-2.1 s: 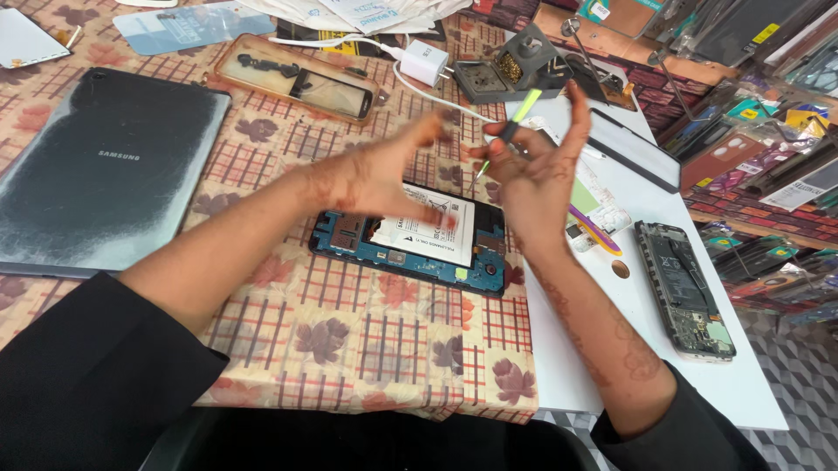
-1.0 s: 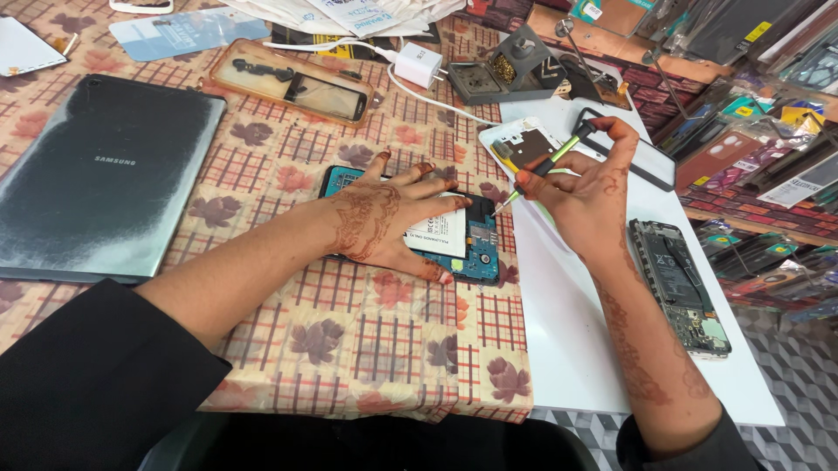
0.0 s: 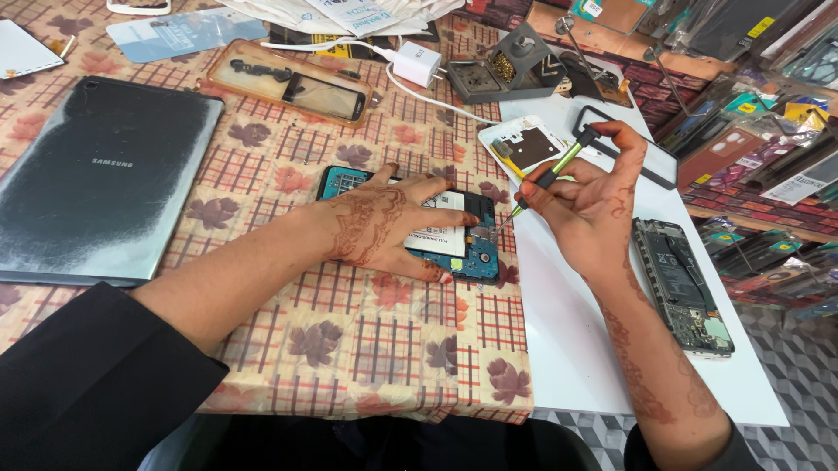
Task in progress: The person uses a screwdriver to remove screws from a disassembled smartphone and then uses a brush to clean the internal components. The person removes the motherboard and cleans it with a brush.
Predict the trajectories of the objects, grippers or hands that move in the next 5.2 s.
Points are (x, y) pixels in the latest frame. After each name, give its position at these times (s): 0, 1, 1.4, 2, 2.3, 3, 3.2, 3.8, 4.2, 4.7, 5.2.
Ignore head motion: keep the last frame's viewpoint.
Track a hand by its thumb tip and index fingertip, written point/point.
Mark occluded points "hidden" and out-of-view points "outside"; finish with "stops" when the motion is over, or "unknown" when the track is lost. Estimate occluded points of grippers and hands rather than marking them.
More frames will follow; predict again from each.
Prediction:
green and black screwdriver: (550, 175) (547, 181) (540, 184) (541, 190) (546, 192) (537, 186) (535, 188) (535, 189) (539, 191) (575, 227) (577, 250)
opened phone with blue board and white battery: (407, 225) (408, 225) (407, 225) (407, 226) (407, 225) (405, 226) (405, 226) (406, 227) (406, 227) (420, 213) (429, 206)
left hand: (431, 287)/(473, 222) (430, 288)/(477, 227) (428, 288)/(474, 228) (432, 287)/(468, 217) (434, 288)/(463, 212) (431, 288)/(460, 214) (430, 287)/(460, 214) (429, 289)/(460, 215) (434, 284)/(457, 206) (436, 282)/(472, 198) (429, 285)/(479, 202)
right hand: (531, 189)/(594, 129) (526, 192)/(587, 132) (519, 192)/(579, 136) (532, 202)/(586, 149) (537, 209)/(595, 156) (536, 191)/(580, 143) (522, 198)/(578, 152) (525, 203)/(584, 139) (526, 199)/(582, 151) (558, 212)/(617, 209) (569, 253)/(636, 251)

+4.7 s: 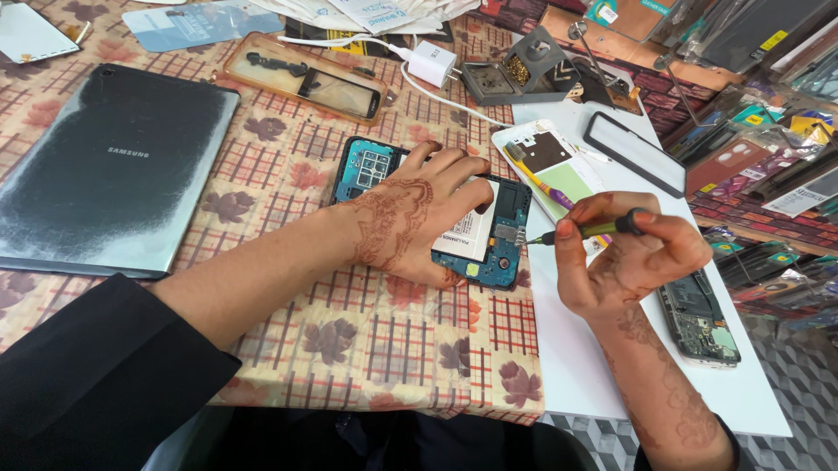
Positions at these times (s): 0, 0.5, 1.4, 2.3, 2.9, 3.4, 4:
green and black screwdriver: (585, 232) (588, 255) (558, 236) (551, 192) stops
opened phone with blue board and white battery: (429, 213) (440, 207) (422, 214) (416, 226) stops
left hand: (443, 283)/(482, 200) (437, 285)/(489, 204) (440, 284)/(474, 183) (444, 286)/(458, 167) (446, 286)/(470, 232) (449, 285)/(470, 245) (463, 276)/(479, 233)
right hand: (569, 216)/(629, 216) (580, 258)/(648, 258) (566, 234)/(594, 224) (541, 195)/(605, 154) (561, 194)/(601, 152) (558, 194)/(601, 152) (565, 196)/(615, 144)

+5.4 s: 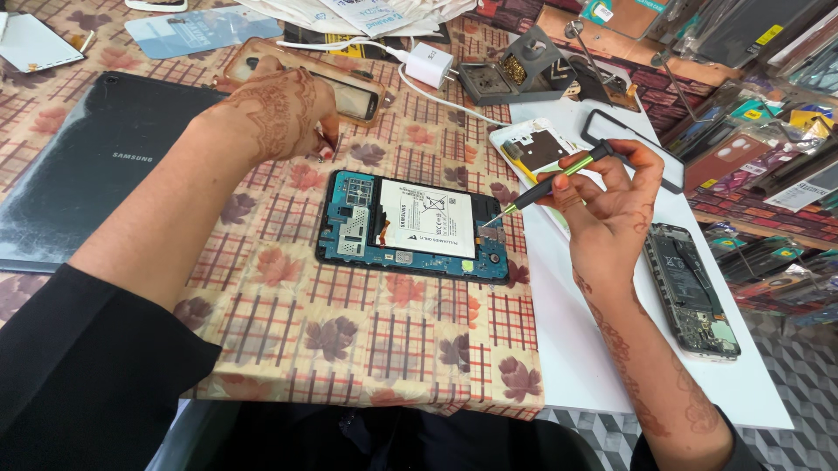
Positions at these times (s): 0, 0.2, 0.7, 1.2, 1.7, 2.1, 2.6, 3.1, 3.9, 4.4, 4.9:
left hand: (314, 151)/(324, 147) (311, 136)/(332, 139) (390, 219)/(400, 179) (394, 221)/(406, 180) (398, 222)/(413, 185) (404, 219)/(415, 183) (404, 220)/(415, 187) (409, 220)/(421, 187) (402, 259)/(419, 195) (411, 235)/(422, 183) (407, 230)/(413, 183)
right hand: (557, 181)/(609, 146) (558, 181)/(613, 145) (565, 184)/(615, 151) (565, 185)/(612, 150) (550, 181)/(604, 154) (556, 188)/(607, 150) (568, 204)/(607, 148) (564, 198)/(605, 140) (558, 189)/(609, 127) (554, 195)/(598, 131) (545, 186)/(597, 128)

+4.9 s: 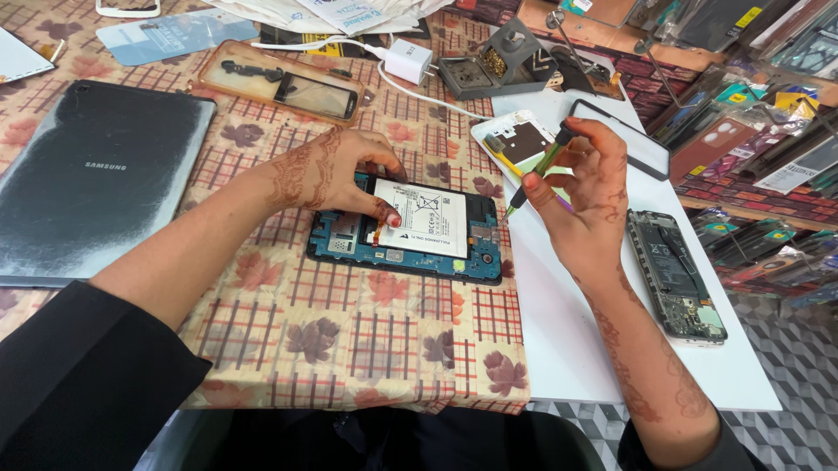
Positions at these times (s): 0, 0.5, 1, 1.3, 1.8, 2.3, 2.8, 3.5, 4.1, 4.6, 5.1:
left hand: (391, 228)/(396, 181) (389, 228)/(396, 180) (391, 230)/(397, 182) (391, 231)/(395, 181) (389, 228)/(394, 180) (395, 227)/(396, 179) (395, 228)/(395, 179) (416, 222)/(414, 184) (437, 234)/(436, 207) (435, 244)/(445, 212) (446, 248)/(443, 233)
right hand: (525, 178)/(573, 119) (534, 183)/(601, 113) (543, 183)/(588, 112) (532, 180)/(591, 116) (544, 185)/(596, 121) (544, 177)/(588, 122) (537, 177)/(579, 123) (558, 189)/(606, 128) (558, 197)/(597, 132) (553, 182)/(603, 136) (531, 185)/(588, 145)

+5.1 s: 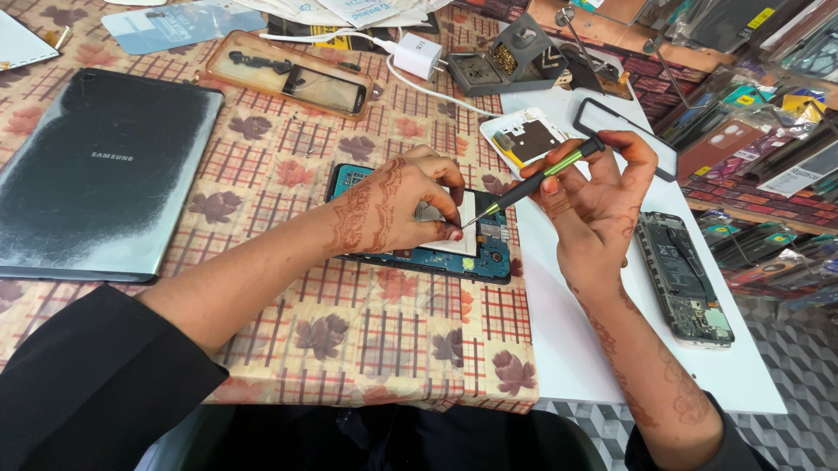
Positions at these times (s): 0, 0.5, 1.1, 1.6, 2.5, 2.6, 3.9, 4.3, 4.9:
green and black screwdriver: (537, 181) (540, 180) (533, 189) (532, 190) (530, 190) (530, 190) (556, 184) (489, 199) (488, 204)
left hand: (454, 244)/(452, 229) (398, 191)/(399, 181) (316, 157)/(328, 140) (311, 157)/(325, 145) (308, 136)/(324, 137) (300, 136)/(314, 133) (313, 149)/(332, 119) (313, 156)/(334, 125) (311, 164)/(333, 123)
right hand: (543, 182)/(602, 142) (549, 179)/(607, 142) (540, 183)/(586, 148) (539, 183)/(585, 148) (537, 184)/(583, 148) (536, 183)/(583, 148) (550, 179)/(598, 142) (453, 287)/(475, 162) (458, 296)/(471, 179)

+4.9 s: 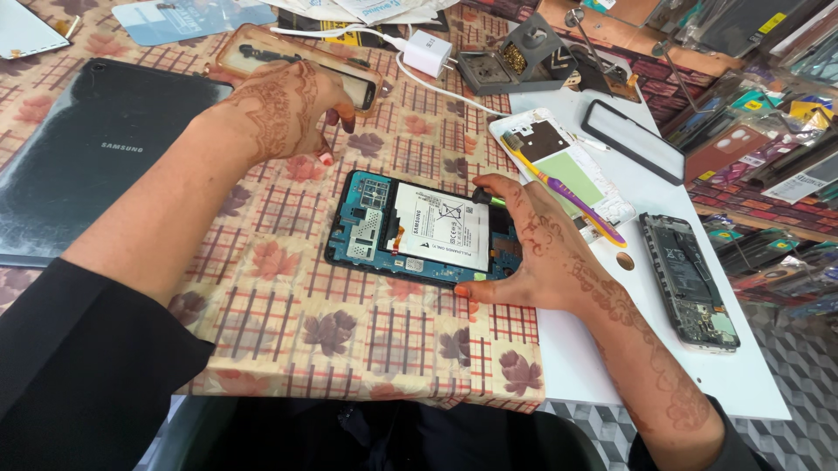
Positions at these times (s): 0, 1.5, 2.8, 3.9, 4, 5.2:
green and black screwdriver: (498, 203) (537, 182) (395, 130) (385, 131) (377, 136) (376, 135)
left hand: (319, 158)/(343, 117) (375, 220)/(381, 169) (333, 215)/(354, 161) (333, 214)/(347, 167) stops
right hand: (465, 295)/(481, 177) (524, 190)/(587, 137) (375, 167)/(441, 75) (363, 172)/(422, 78) (358, 175)/(410, 85) (368, 158)/(400, 81)

